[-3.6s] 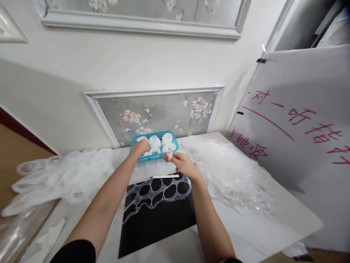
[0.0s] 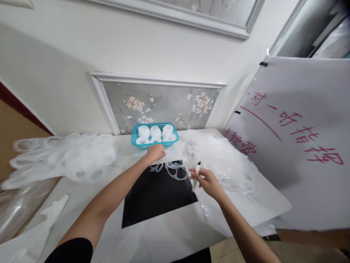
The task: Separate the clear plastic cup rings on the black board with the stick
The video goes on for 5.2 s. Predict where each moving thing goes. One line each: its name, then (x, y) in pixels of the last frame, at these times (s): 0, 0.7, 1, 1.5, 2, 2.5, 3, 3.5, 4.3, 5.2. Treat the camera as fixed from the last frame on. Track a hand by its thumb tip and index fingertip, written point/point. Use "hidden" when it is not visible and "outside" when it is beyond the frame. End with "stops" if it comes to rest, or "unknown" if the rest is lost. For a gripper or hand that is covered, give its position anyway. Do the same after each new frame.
white stick tool: (196, 178) (193, 205) (201, 207) (180, 214) (177, 195) (129, 177) (129, 179) (132, 179) (135, 179) (136, 179)
clear plastic scrap web with empty holes: (171, 165) (197, 161) hidden hidden hidden hidden hidden hidden hidden hidden
stack of translucent ring sheets: (68, 157) (68, 157) (68, 157) (71, 160) (69, 153) (75, 167) (78, 166) (83, 170) (76, 163) (74, 164)
left hand: (166, 151)/(164, 152) (196, 160)/(197, 148) (109, 160)/(104, 152) (76, 149)/(74, 145) (82, 126)/(79, 133) (115, 183)/(115, 176) (112, 181)/(105, 180) (98, 163)/(94, 161) (123, 177)/(122, 181) (119, 175)/(115, 179)
right hand: (191, 173)/(188, 175) (198, 199)/(197, 187) (184, 195)/(186, 199) (166, 201)/(168, 199) (161, 186)/(161, 183) (119, 173)/(127, 173) (124, 178)/(130, 174) (126, 177)/(132, 174) stops

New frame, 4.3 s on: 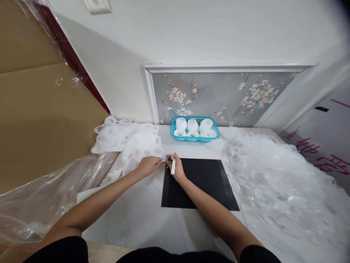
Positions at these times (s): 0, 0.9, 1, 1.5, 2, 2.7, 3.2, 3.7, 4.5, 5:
white stick tool: (173, 166) (174, 166) (173, 166) (174, 166) (174, 165) (177, 166) (255, 197) (234, 211) (279, 202) (315, 217)
clear plastic sheet of cup rings: hidden hidden hidden hidden hidden (151, 161) (189, 166) (189, 178) (195, 180) (195, 180)
stack of translucent ring sheets: (131, 142) (130, 143) (130, 143) (130, 141) (130, 141) (121, 134) (116, 130) (118, 131) (121, 133) (121, 133)
heap of clear plastic scraps: (276, 179) (276, 179) (276, 179) (276, 179) (276, 179) (276, 179) (276, 179) (276, 179) (277, 171) (279, 166)
right hand: (167, 161)/(172, 160) (166, 163)/(172, 160) (166, 163)/(172, 160) (167, 162)/(172, 160) (167, 162)/(173, 160) (170, 163)/(177, 161) (233, 174)/(250, 182) (217, 191)/(228, 196) (281, 198)/(276, 190) (302, 210)/(305, 197)

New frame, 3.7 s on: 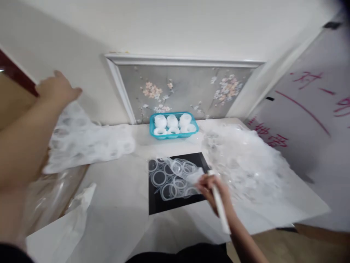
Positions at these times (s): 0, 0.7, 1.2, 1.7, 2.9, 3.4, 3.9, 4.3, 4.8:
white stick tool: (219, 205) (250, 182) (273, 187) (260, 196) hidden (223, 132) (208, 148) (197, 148) (201, 145)
clear plastic sheet of cup rings: (175, 179) (181, 180) (181, 180) (184, 179) hidden (178, 162) (179, 170) stops
heap of clear plastic scraps: (243, 161) (244, 156) (243, 151) (250, 159) stops
right hand: (203, 188)/(213, 191) (250, 178)/(246, 172) (265, 184)/(266, 173) (235, 186)/(244, 184) unknown

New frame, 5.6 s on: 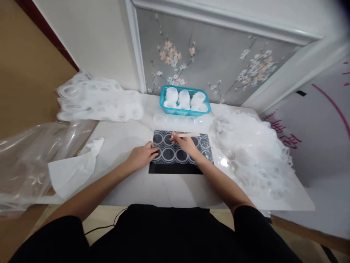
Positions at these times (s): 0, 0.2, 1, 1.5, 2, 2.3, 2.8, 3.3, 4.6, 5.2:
white stick tool: (186, 135) (168, 135) (193, 116) (182, 138) (202, 126) (194, 142) (196, 141) (214, 137) (200, 139) (215, 145)
left hand: (157, 154)/(158, 149) (156, 156)/(158, 150) (155, 160)/(157, 154) (165, 160)/(166, 151) (164, 160)/(164, 153) (179, 157)/(179, 149) (179, 159)/(179, 151) (182, 157)/(178, 151) (190, 160)/(190, 151) (201, 160)/(200, 151)
right hand: (174, 131)/(169, 135) (158, 139)/(158, 142) (179, 118)/(175, 117) (169, 142)/(167, 143) (192, 125)/(189, 124) (184, 143)/(180, 144) (183, 145)/(179, 146) (201, 134)/(198, 134) (199, 141)/(195, 139) (207, 145)/(203, 146)

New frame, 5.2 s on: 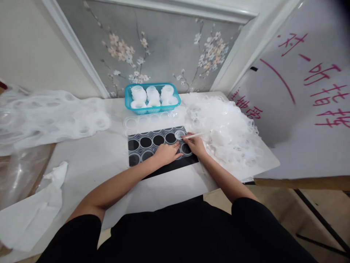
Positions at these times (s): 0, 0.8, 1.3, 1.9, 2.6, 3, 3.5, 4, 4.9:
white stick tool: (192, 136) (235, 102) (202, 146) (195, 149) (202, 149) (204, 149) (198, 160) (249, 107) (183, 152)
clear plastic cup ring: (180, 135) (226, 93) hidden hidden hidden hidden hidden hidden hidden
left hand: (182, 154)/(180, 145) (181, 155)/(180, 146) (184, 157)/(181, 143) (185, 157)/(183, 142) (183, 156)/(181, 145) (179, 162)/(184, 160) (182, 160)/(187, 158) (181, 164)/(186, 162) (172, 170)/(173, 161)
right hand: (184, 138)/(181, 139) (223, 100)/(221, 99) (188, 151)/(186, 151) (192, 146)/(188, 146) (190, 153)/(187, 153) (189, 153)/(187, 153) (189, 156)/(184, 155) (234, 109)/(234, 111) (176, 155)/(174, 156)

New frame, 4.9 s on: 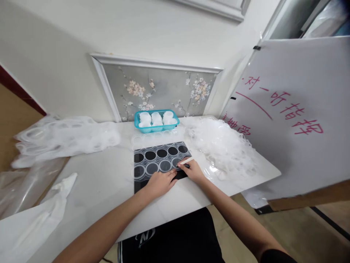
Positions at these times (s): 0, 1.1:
white stick tool: (185, 161) (201, 136)
left hand: (176, 180)/(177, 173) (174, 188)/(175, 176)
right hand: (179, 164)/(177, 166) (184, 134)/(181, 134)

